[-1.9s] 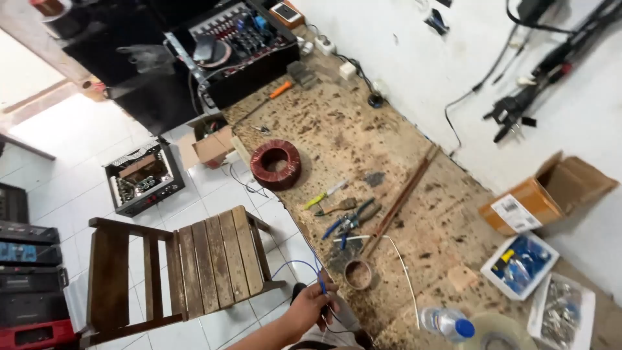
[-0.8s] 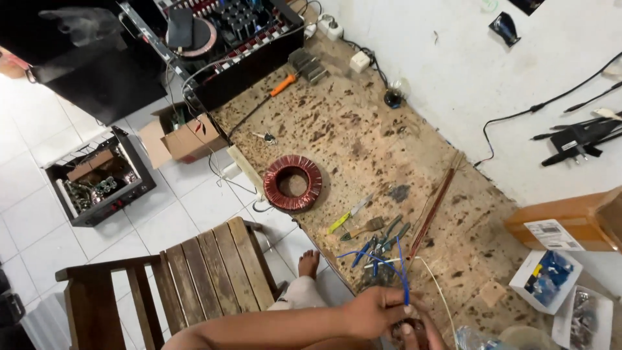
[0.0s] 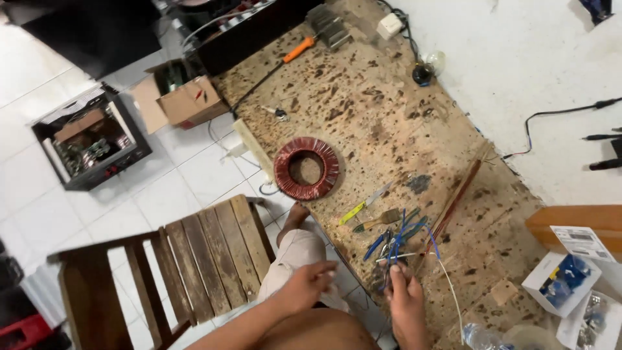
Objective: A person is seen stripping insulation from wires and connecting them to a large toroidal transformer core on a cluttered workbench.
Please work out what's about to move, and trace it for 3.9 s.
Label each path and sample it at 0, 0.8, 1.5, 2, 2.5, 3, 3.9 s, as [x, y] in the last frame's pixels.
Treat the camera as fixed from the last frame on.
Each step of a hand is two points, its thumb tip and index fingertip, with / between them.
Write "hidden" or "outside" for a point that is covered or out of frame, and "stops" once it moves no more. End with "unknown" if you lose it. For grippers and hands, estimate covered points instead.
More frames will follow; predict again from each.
blue insulated wire: [413, 230] [401, 177] [399, 159] [358, 181] [353, 192] [349, 186] [364, 191]
blue insulated wire: [398, 238] [375, 179] [374, 170] [360, 180] stops
black connector with thin black wire: [385, 275] [381, 207] [384, 190] [343, 204] [328, 216] [328, 219] [330, 213]
wooden slatted chair: [175, 272] [196, 225] hidden hidden hidden hidden hidden
left hand: [332, 273]/[337, 263] [241, 230]/[244, 227] [248, 209]/[251, 205] [245, 188]/[249, 187] [307, 220]/[316, 208] [322, 222]/[326, 212] [322, 211]/[334, 202]
right hand: [396, 268]/[388, 273] [349, 233]/[352, 235] [354, 221]/[353, 226] [308, 231]/[310, 232] [283, 240]/[283, 239] [293, 247]/[287, 248] [345, 200]/[358, 205]

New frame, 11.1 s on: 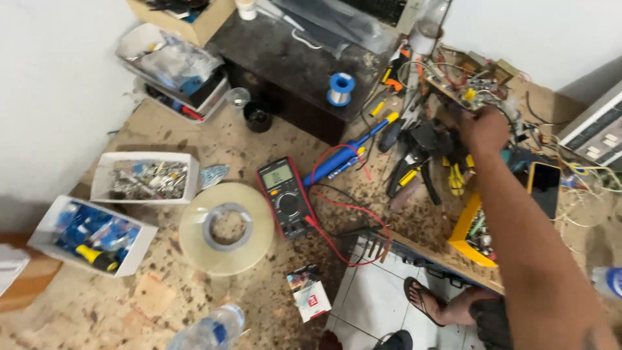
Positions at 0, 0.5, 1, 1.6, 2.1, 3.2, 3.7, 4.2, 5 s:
left hand: [237, 338]/[231, 323] outside outside outside outside outside outside outside outside

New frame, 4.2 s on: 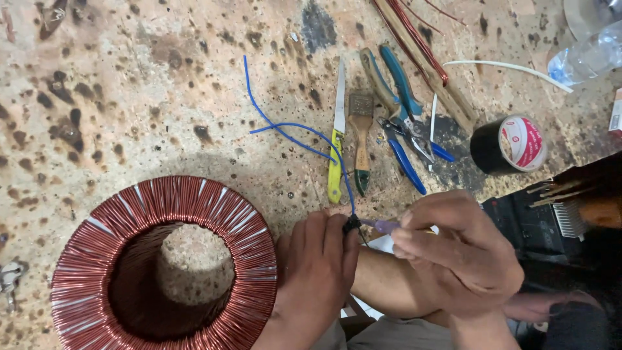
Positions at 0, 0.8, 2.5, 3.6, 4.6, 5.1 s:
blue insulated wire: [325, 137] [325, 139] outside outside outside outside
black connector with thin black wire: [352, 224] [350, 223] [431, 115] [425, 94] stops
purple tester screwdriver: [385, 226] [391, 225] hidden hidden [275, 166] [275, 166]
blue-handled wire cutters: [410, 152] [410, 152] [410, 152] [410, 152] [402, 139] [457, 192]
left hand: [355, 232]/[341, 220] [354, 231]/[340, 219] [462, 147]/[426, 122] outside outside outside
right hand: [404, 250]/[405, 224] [395, 252]/[402, 223] outside [286, 141]/[292, 142] [402, 160]/[409, 144] [497, 223]/[476, 211]

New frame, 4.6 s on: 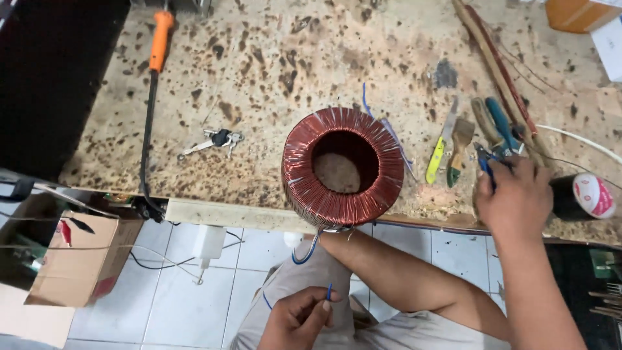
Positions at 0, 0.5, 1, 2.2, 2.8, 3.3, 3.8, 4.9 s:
blue insulated wire: [328, 295] [328, 291] [344, 293] [357, 312] [356, 313] [367, 326] outside outside
blue-handled wire cutters: [489, 163] [536, 185] [398, 314] [369, 328] [369, 334] [374, 343] [378, 347] [382, 322]
left hand: [327, 303]/[339, 297] [328, 303]/[337, 287] [342, 300]/[350, 295] [356, 318]/[362, 303] [355, 319]/[357, 308] [360, 327]/[363, 328] [357, 321]/[356, 335] [366, 314]/[344, 331]
right hand: [486, 176]/[494, 167] [566, 201]/[549, 201] [390, 321]/[382, 300] [367, 330]/[366, 288] [363, 336]/[358, 307] [376, 342]/[372, 300] [366, 348]/[350, 336] [374, 322]/[374, 310]

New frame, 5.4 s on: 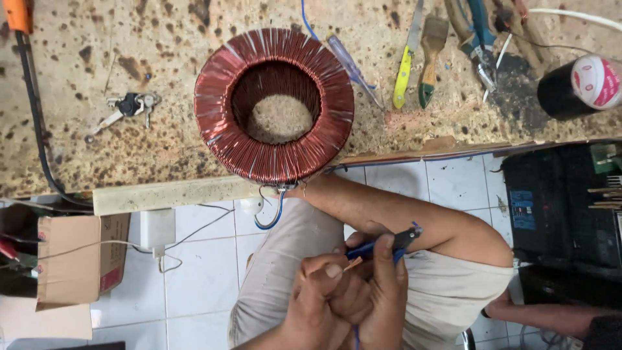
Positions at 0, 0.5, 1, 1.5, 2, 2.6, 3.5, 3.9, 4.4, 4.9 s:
blue insulated wire: [355, 331] [329, 295] [288, 263] [272, 233] [232, 216] [298, 206] [295, 207] [296, 204] [294, 210] [300, 213]
blue-handled wire cutters: [391, 245] [432, 175] [432, 114] stops
left hand: [341, 275]/[340, 292] [332, 271]/[352, 277] [304, 255]/[307, 237] [281, 234]/[282, 220] [305, 239]/[307, 233] [295, 213]/[309, 198] [309, 203]/[321, 199] [311, 200]/[322, 193] [311, 198]/[323, 197] [317, 205]/[330, 196]
right hand: [382, 238]/[355, 239] [423, 177]/[420, 155] [330, 196]/[332, 190] [314, 204]/[317, 221] [332, 236]/[319, 226] [321, 197]/[318, 189] [321, 203]/[338, 189] [323, 205]/[328, 200] [328, 206]/[327, 191] [338, 195]/[325, 211]

